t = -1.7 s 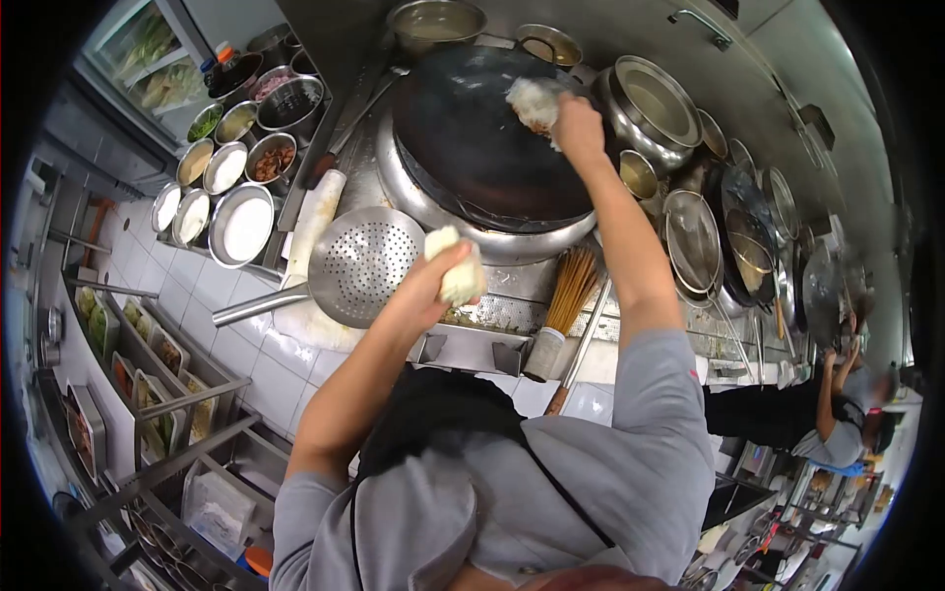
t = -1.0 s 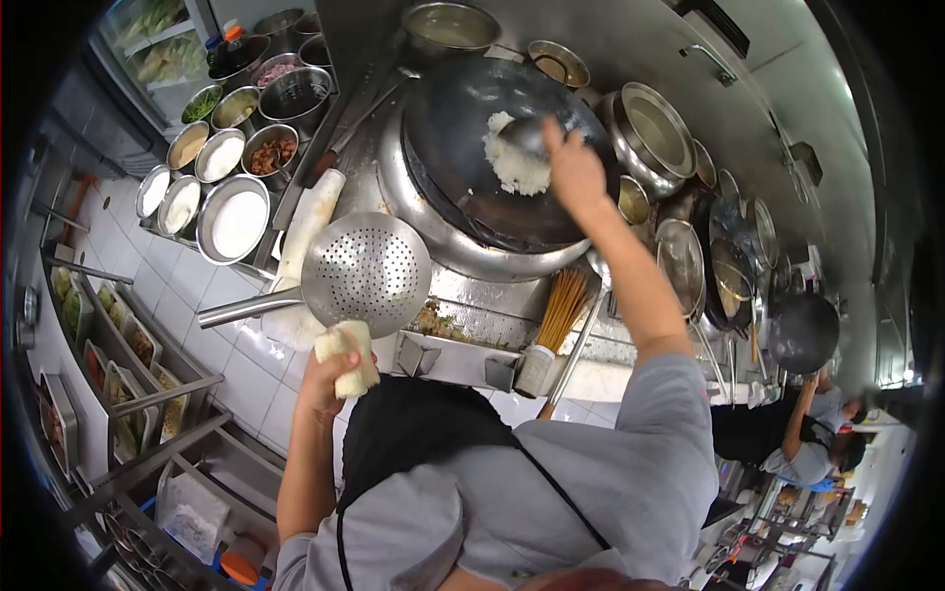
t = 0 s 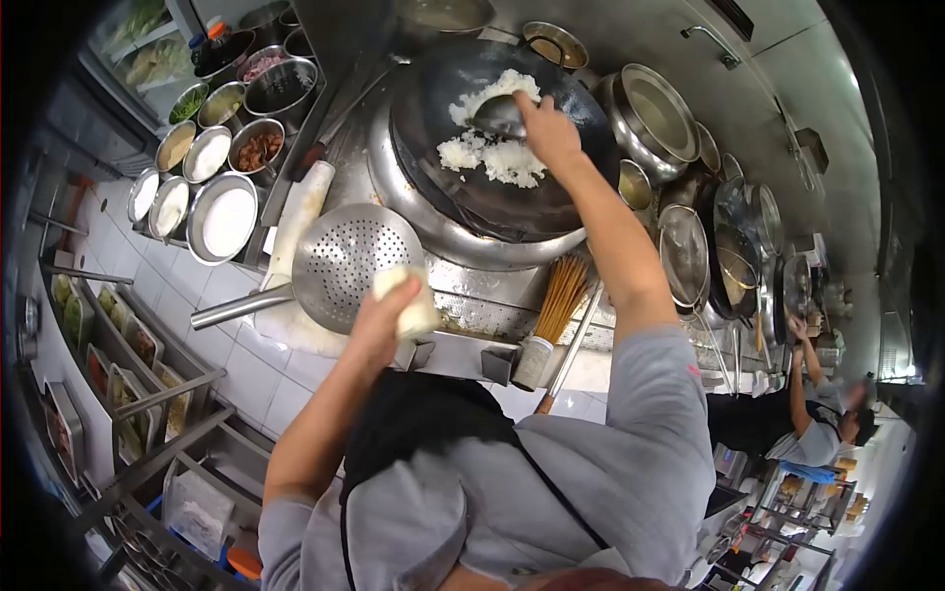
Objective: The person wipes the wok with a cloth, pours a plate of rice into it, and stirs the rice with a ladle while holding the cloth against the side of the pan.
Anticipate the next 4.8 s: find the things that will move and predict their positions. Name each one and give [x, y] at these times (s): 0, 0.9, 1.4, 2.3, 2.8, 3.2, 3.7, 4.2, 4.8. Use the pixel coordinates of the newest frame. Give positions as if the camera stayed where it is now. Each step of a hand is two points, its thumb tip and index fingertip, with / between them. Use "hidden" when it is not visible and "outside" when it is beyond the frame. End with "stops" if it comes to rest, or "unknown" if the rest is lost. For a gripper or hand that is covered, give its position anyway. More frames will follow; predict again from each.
pale yellow cloth: [408, 301] [484, 273] [485, 231] [472, 213] [475, 216] [481, 230] [491, 226] [475, 291] [481, 279]
small steel bowl: [501, 117] [513, 135] [589, 158] [635, 546] [620, 583] [635, 573] hidden hidden hidden
black wok: [505, 136] [511, 154] [504, 139] [509, 132] [520, 134] [519, 138] [508, 136] [513, 161] [516, 165]
steel ladle with wooden handle: [580, 332] [580, 332] [580, 332] [580, 332] [580, 332] [580, 330] [589, 322] [570, 247] [571, 256]
white cooked rice: [495, 140] [516, 111] [510, 147] [537, 178] [542, 187] [541, 167] [519, 163] [544, 134] [541, 161]
left hand: [412, 279]/[416, 277] [494, 259]/[494, 261] [492, 214]/[492, 214] [482, 189]/[496, 195] [482, 193]/[498, 202] [485, 207]/[491, 213] [500, 199]/[504, 206] [482, 276]/[484, 272] [488, 261]/[491, 259]
right hand: [533, 121]/[523, 95] [543, 146]/[533, 118] [618, 177]/[610, 140] [601, 536]/[603, 543] [600, 586]/[592, 579] [537, 394]/[549, 391] [587, 412]/[604, 372] [590, 332]/[598, 274] [598, 344]/[599, 290]

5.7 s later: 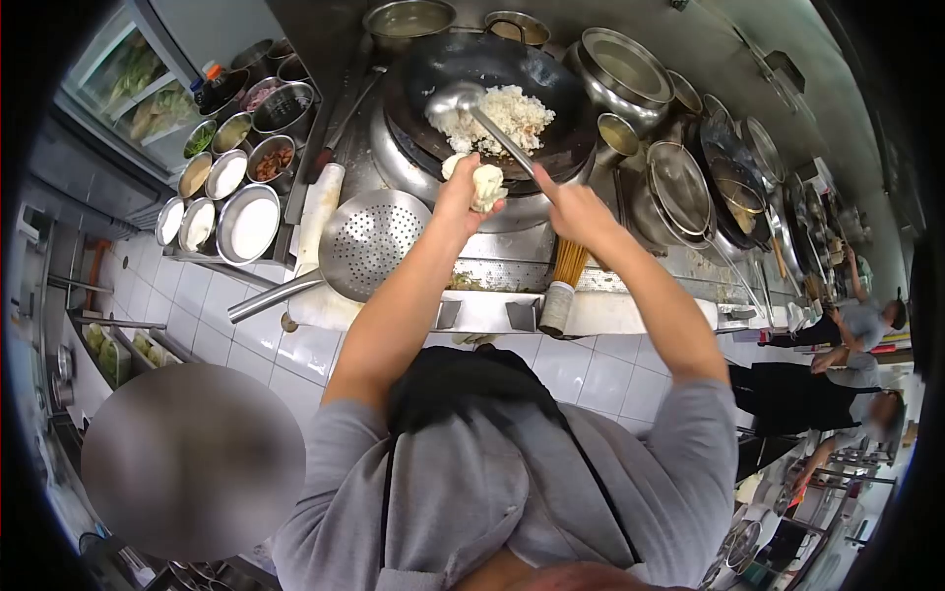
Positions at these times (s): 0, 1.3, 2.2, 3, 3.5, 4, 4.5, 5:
pale yellow cloth: [481, 182] [487, 197] [479, 183] [484, 184] [489, 179] [488, 203] [491, 250] [484, 184]
black wok: [490, 106] [500, 125] [501, 109] [482, 106] [490, 112] [492, 125] [500, 134] [489, 108]
steel ladle with wooden handle: [517, 154] [577, 224] [539, 220] [541, 213] [584, 242] [569, 211] [568, 167] [566, 146]
white cooked rice: [499, 118] [502, 126] [502, 116] [479, 112] [486, 123] [489, 117] [511, 86] [483, 115]
left hand: [481, 158]/[486, 166] [489, 178]/[492, 180] [481, 165]/[485, 169] [487, 164]/[491, 172] [487, 158]/[492, 161] [485, 185]/[489, 187] [494, 229]/[496, 224] [487, 168]/[490, 174]
right hand: [560, 207]/[541, 166] [614, 281]/[604, 235] [506, 354]/[510, 350] [560, 270]/[573, 224] [631, 304]/[613, 245] [600, 271]/[592, 216] [593, 213]/[584, 164] [568, 170]/[577, 142]

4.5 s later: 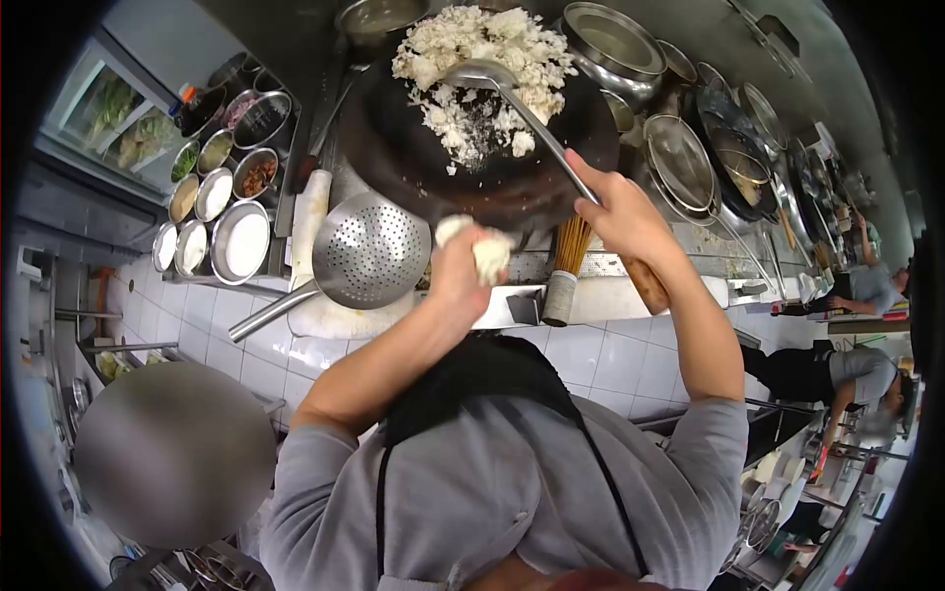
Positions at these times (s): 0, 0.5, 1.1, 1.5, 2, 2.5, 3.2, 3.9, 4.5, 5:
pale yellow cloth: [481, 250] [471, 178] [471, 179] [472, 179] [469, 179] [485, 201] [470, 209] [458, 190] [502, 214] [499, 218]
black wok: [478, 126] [473, 99] [471, 98] [474, 97] [472, 93] [470, 109] [470, 119] [468, 96] stops
steel ladle with wooden handle: [558, 152] [556, 129] [581, 178] [535, 153] [519, 132] [560, 156] [566, 170] [578, 35] [508, 50] [522, 29]
white cooked rice: [483, 74] [465, 107] [477, 116] [477, 107] [480, 104] [477, 122] [467, 91] [465, 105] stops
left hand: [482, 227]/[485, 221] [473, 161]/[477, 167] [470, 161]/[477, 166] [472, 163]/[477, 167] [471, 162]/[476, 168] [479, 170]/[483, 169] [467, 191]/[474, 192] [466, 176]/[469, 181] [499, 221]/[497, 190] [494, 229]/[494, 198]
right hand: [585, 202]/[572, 150] [557, 155]/[566, 124] [619, 242]/[608, 190] [559, 192]/[549, 151] [542, 163]/[534, 130] [587, 206]/[579, 161] [586, 231]/[581, 181] outside outside/[518, 9] outside

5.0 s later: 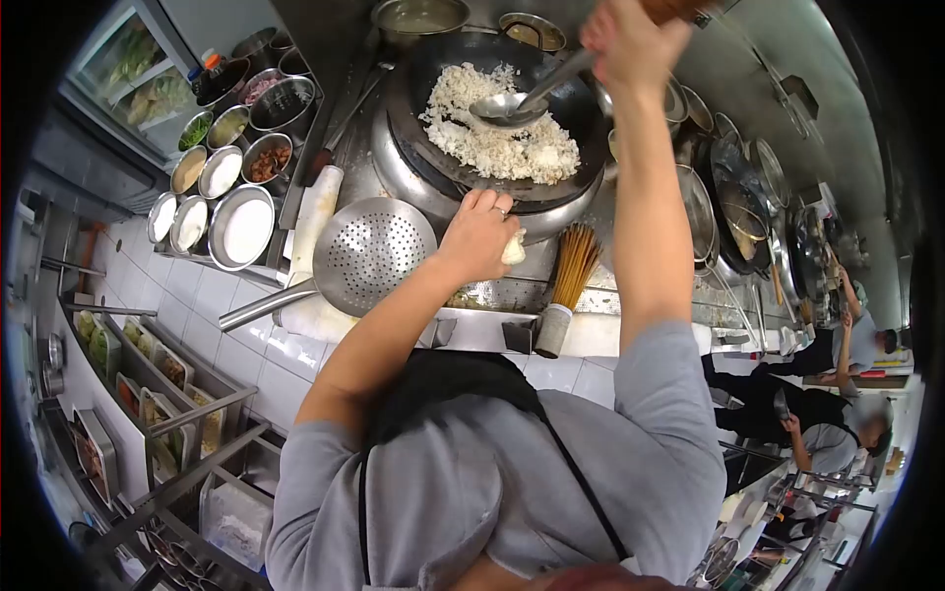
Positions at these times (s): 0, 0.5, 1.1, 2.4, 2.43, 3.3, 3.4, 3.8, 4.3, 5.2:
pale yellow cloth: [512, 248] [515, 248] [515, 249] [510, 249] [511, 249] [515, 244] [514, 245] [520, 243] [475, 262] [498, 232]
steel ladle with wooden handle: [573, 68] [612, 133] [622, 96] [525, 186] [523, 187] [538, 149] [541, 125] [584, 223] [551, 213] [572, 227]
white cooked rice: [498, 129] [498, 129] [498, 129] [498, 129] [498, 129] [498, 129] [498, 129] [498, 129] [498, 129] [502, 169]
left hand: [505, 258]/[511, 229] [506, 258]/[510, 230] [506, 258]/[511, 229] [501, 261]/[505, 231] [501, 262]/[505, 232] [508, 260]/[513, 226] [510, 258]/[514, 224] [512, 257]/[517, 222] [493, 276]/[480, 247] [493, 197]/[502, 201]
right hand: outside/[617, 12] [669, 86]/[672, 116] [686, 48]/[692, 80] [564, 203]/[537, 185] [555, 207]/[535, 186] [564, 197]/[565, 162] [553, 156]/[556, 128] [600, 266]/[606, 228] [568, 253]/[569, 214] [588, 268]/[591, 218]

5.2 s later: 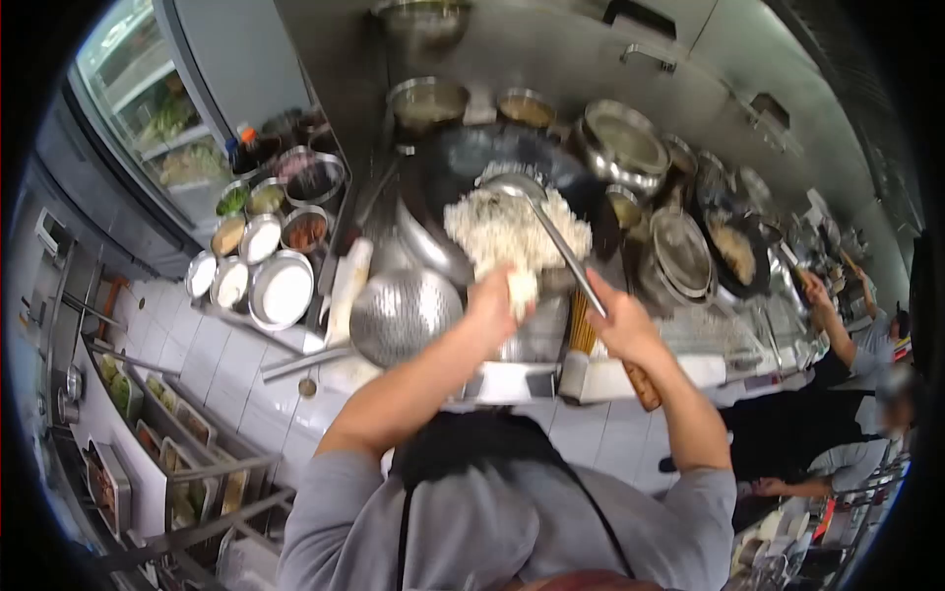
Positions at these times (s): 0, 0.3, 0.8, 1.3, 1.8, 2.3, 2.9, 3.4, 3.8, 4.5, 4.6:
pale yellow cloth: [515, 287] [504, 278] [499, 261] [499, 264] [503, 265] [519, 286] [511, 328] [505, 264] stops
black wok: [505, 204] [511, 201] [510, 195] [509, 192] [508, 190] [512, 205] [520, 216] [507, 195] stops
steel ladle with wooden handle: [576, 273] [587, 298] [584, 289] [524, 236] [552, 225] [590, 256] [583, 251] [580, 255] [570, 284] [580, 238] [565, 215]
white cooked rice: [514, 232] [518, 211] [502, 211] [504, 208] [513, 195] [516, 210] [535, 164] [503, 209] [485, 208] [507, 196] [509, 197]
left hand: [508, 256]/[516, 260] [504, 259]/[511, 263] [500, 246]/[504, 249] [501, 248]/[505, 252] [506, 249]/[510, 253] [520, 265]/[526, 268] [515, 311]/[516, 307] [508, 248]/[514, 254] stops
right hand: [594, 305]/[591, 263] [616, 330]/[602, 293] [606, 329]/[602, 287] [536, 261]/[534, 243] [560, 253]/[562, 232] [595, 282]/[598, 253] [594, 279]/[591, 246] [575, 276]/[586, 254] [590, 325]/[585, 290] [586, 262]/[586, 239] [565, 232]/[568, 212]

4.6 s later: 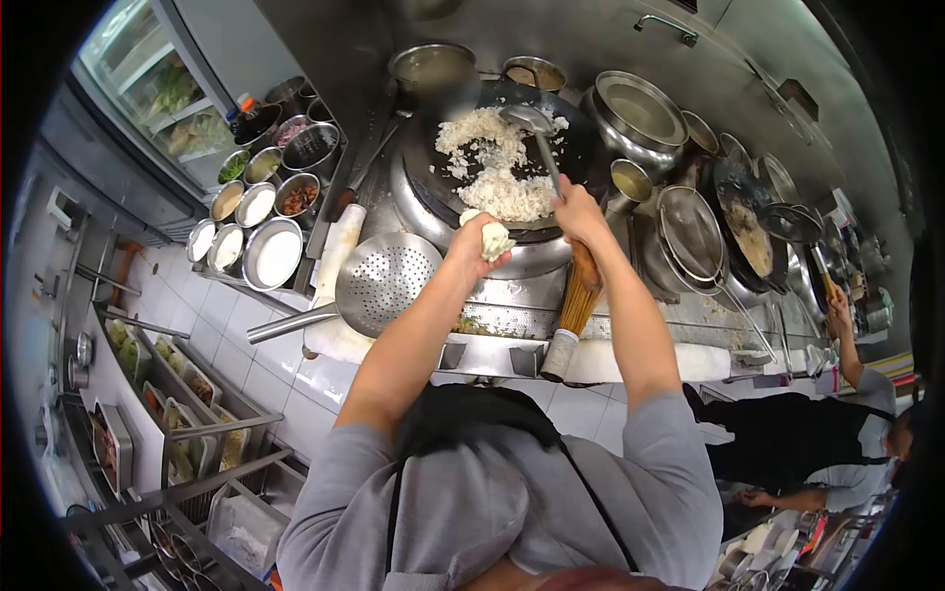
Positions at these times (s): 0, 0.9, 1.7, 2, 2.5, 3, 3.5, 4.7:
pale yellow cloth: [490, 236] [497, 233] [494, 292] [493, 244] [489, 255] [489, 235] stops
black wok: [503, 157] [511, 158] [510, 177] [504, 172] [499, 179] [498, 157] stops
steel ladle with wooden handle: [558, 183] [559, 251] [577, 222] [577, 290] [565, 271] [539, 147] [579, 166] [525, 185]
white cooked rice: [498, 163] [507, 159] [520, 131] [493, 175] [488, 155] [486, 166] [490, 164] [497, 171]
left hand: [494, 218]/[499, 223] [497, 213]/[504, 216] [495, 272]/[503, 273] [493, 223]/[502, 228] [488, 235]/[495, 237] [493, 216]/[496, 220] stops
right hand: [556, 201]/[562, 180] [576, 283]/[574, 251] [583, 259]/[588, 224] [599, 330]/[592, 287] [585, 317]/[580, 272] [556, 180]/[553, 150] [602, 201]/[593, 169] [525, 201]/[528, 188]

